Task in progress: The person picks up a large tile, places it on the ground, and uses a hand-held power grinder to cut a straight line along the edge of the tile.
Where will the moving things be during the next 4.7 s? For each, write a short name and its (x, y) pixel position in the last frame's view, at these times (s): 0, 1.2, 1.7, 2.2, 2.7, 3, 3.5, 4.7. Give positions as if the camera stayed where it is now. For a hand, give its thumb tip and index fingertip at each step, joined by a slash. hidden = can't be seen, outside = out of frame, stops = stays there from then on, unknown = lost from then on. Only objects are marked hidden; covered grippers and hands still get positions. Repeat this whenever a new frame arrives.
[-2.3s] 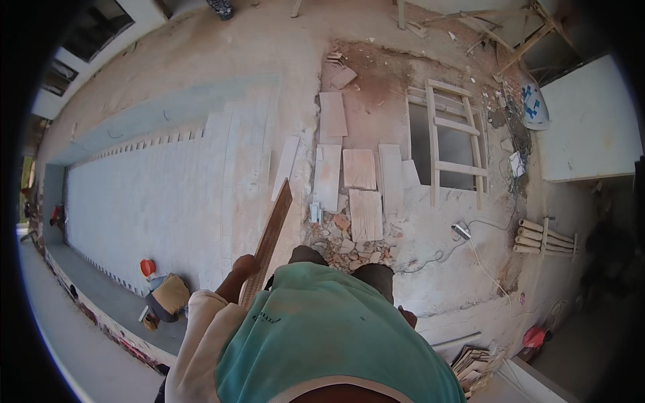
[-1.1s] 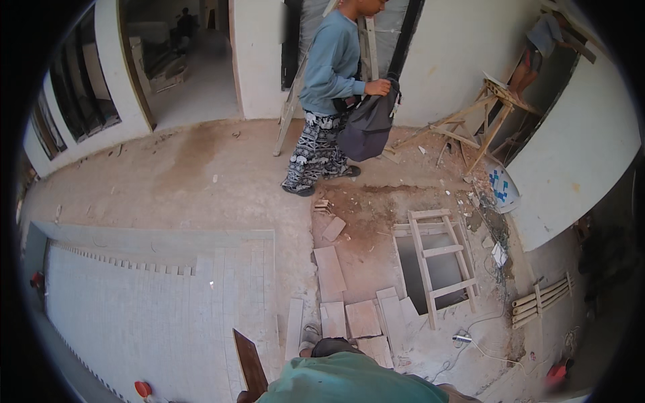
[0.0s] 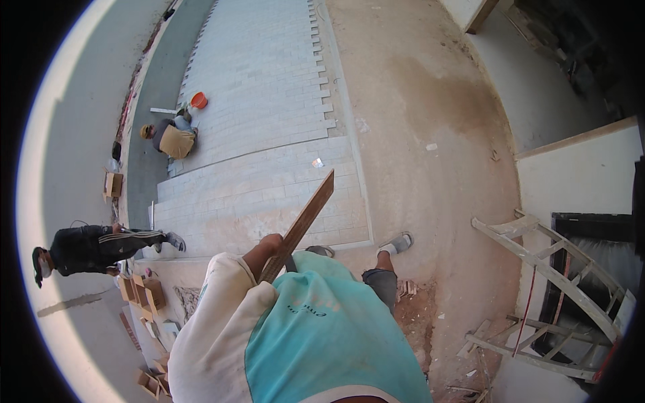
long narrow tile strip: (296, 232) (424, 123) (450, 86) (450, 58) (471, 28) (488, 30) (502, 34) (562, 66)
left hand: (283, 249)/(278, 246) (438, 145)/(430, 148) (465, 111)/(459, 113) (454, 68)/(449, 70) (466, 30)/(463, 32) (486, 30)/(479, 31) (499, 32)/(492, 29) (559, 61)/(556, 60)
right hand: (393, 339)/(388, 343) (535, 129)/(536, 135) (539, 92)/(539, 97) (536, 87)/(537, 91) (533, 82)/(534, 84) (544, 81)/(544, 83) (561, 82)/(560, 84) (593, 111)/(593, 111)

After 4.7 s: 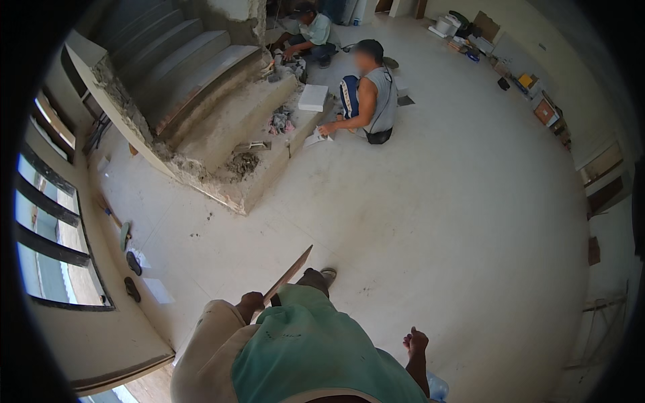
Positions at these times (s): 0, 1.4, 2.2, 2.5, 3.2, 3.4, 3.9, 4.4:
long narrow tile strip: (285, 278) (435, 131) (444, 92) (437, 79) (419, 53) (411, 45) (390, 32) (370, 28)
left hand: (262, 308)/(259, 305) (431, 146)/(428, 150) (449, 106)/(446, 109) (442, 91)/(440, 94) (429, 64)/(427, 67) (420, 54)/(419, 57) (401, 40)/(400, 42) (385, 35)/(384, 38)
right hand: (412, 328)/(410, 333) (492, 177)/(493, 181) (486, 91)/(485, 94) (478, 95)/(480, 97) (434, 36)/(434, 39) (429, 41)/(430, 43) (414, 39)/(415, 40) (375, 11)/(376, 12)

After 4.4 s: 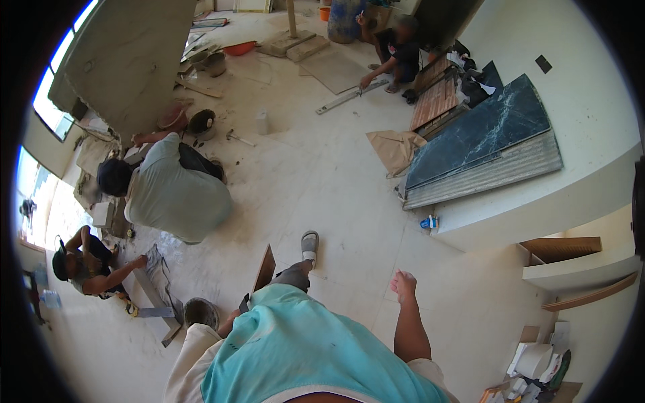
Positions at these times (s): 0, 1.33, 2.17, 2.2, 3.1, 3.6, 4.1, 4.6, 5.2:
long narrow tile strip: (263, 276) (332, 96) (362, 54) (362, 54) (378, 34) (377, 18) (377, 18) hidden hidden
left hand: (245, 319)/(242, 317) (320, 116)/(315, 120) (348, 66)/(346, 68) (349, 65)/(347, 68) (365, 41)/(362, 42) (354, 24)/(348, 25) (318, 81)/(314, 86) (317, 46)/(314, 50) (297, 42)/(296, 43)
right hand: (395, 272)/(394, 276) (419, 130)/(419, 135) (419, 106)/(419, 109) (420, 103)/(419, 106) (420, 101)/(422, 105) (415, 101)/(418, 103) (404, 83)/(406, 86) (392, 67)/(392, 69) (367, 74)/(365, 80)

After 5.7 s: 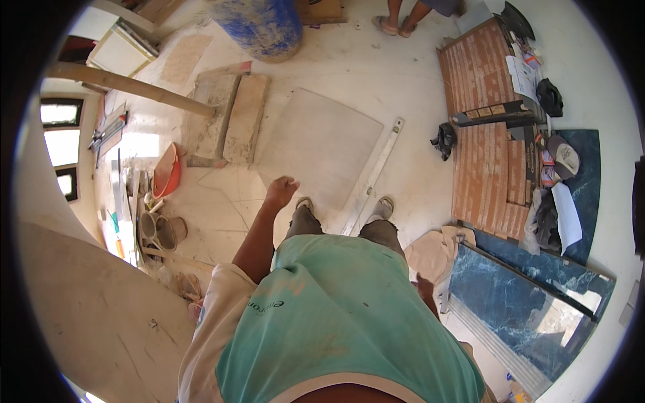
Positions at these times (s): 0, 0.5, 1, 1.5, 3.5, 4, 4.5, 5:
large beige tile with cut corners: (319, 149) (319, 149) (319, 149) (319, 149) (294, 233) (293, 254) (319, 287) (342, 331)
left hand: (295, 183)/(291, 184) (255, 215)/(255, 218) (242, 179)/(241, 182) (267, 179)/(262, 178) (222, 181)/(212, 194) (277, 170)/(267, 167) (379, 239)/(372, 217) (420, 309)/(420, 296)
right hand: (419, 273)/(415, 279) (390, 292)/(397, 286) (368, 261)/(363, 269) (352, 222)/(349, 230) (361, 271)/(350, 286) (318, 325)/(308, 325) (289, 340)/(280, 331) (290, 366)/(284, 355)

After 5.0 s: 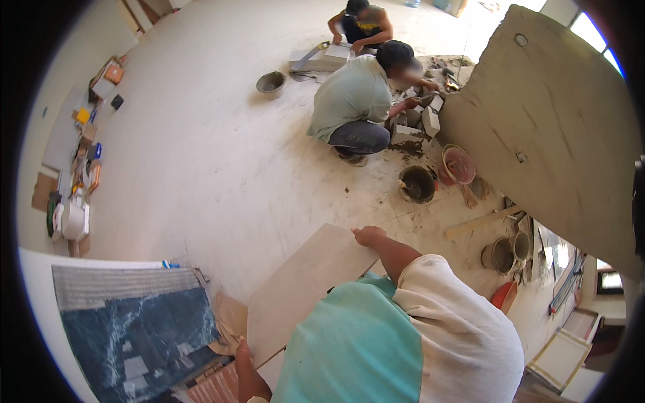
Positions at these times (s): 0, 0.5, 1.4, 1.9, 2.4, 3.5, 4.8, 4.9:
large beige tile with cut corners: (302, 282) (249, 225) (190, 136) (184, 96) (196, 69) (242, 18) outside outside
left hand: (239, 337)/(245, 341) (188, 248)/(193, 258) (148, 157)/(150, 167) (144, 112)/(143, 121) (162, 77)/(161, 86) (221, 18)/(217, 23) outside outside
right hand: (353, 226)/(364, 231) (302, 180)/(316, 188) (225, 97)/(234, 105) (214, 70)/(222, 78) (224, 48)/(228, 54) (263, 10)/(264, 17) outside outside

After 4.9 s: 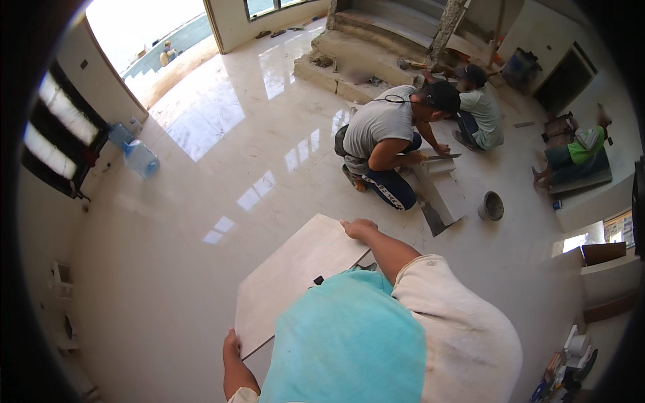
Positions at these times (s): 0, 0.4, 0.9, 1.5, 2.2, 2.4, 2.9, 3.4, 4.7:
large beige tile with cut corners: (290, 274) (237, 229) (213, 174) (185, 125) (173, 90) (173, 83) (173, 69) (170, 57) (167, 55)
left hand: (229, 326)/(237, 335) (186, 279)/(189, 293) (168, 208)/(170, 221) (150, 158)/(149, 170) (146, 112)/(145, 122) (146, 103)/(145, 113) (149, 89)/(148, 97) (150, 73)/(148, 80) (149, 72)/(148, 78)
right hand: (341, 221)/(355, 225) (285, 174)/(303, 180) (260, 129)/(275, 135) (220, 87)/(232, 91) (204, 60)/(212, 63) (203, 55)/(210, 58) (199, 46)/(206, 48) (192, 37)/(199, 38) (182, 38)/(188, 38)

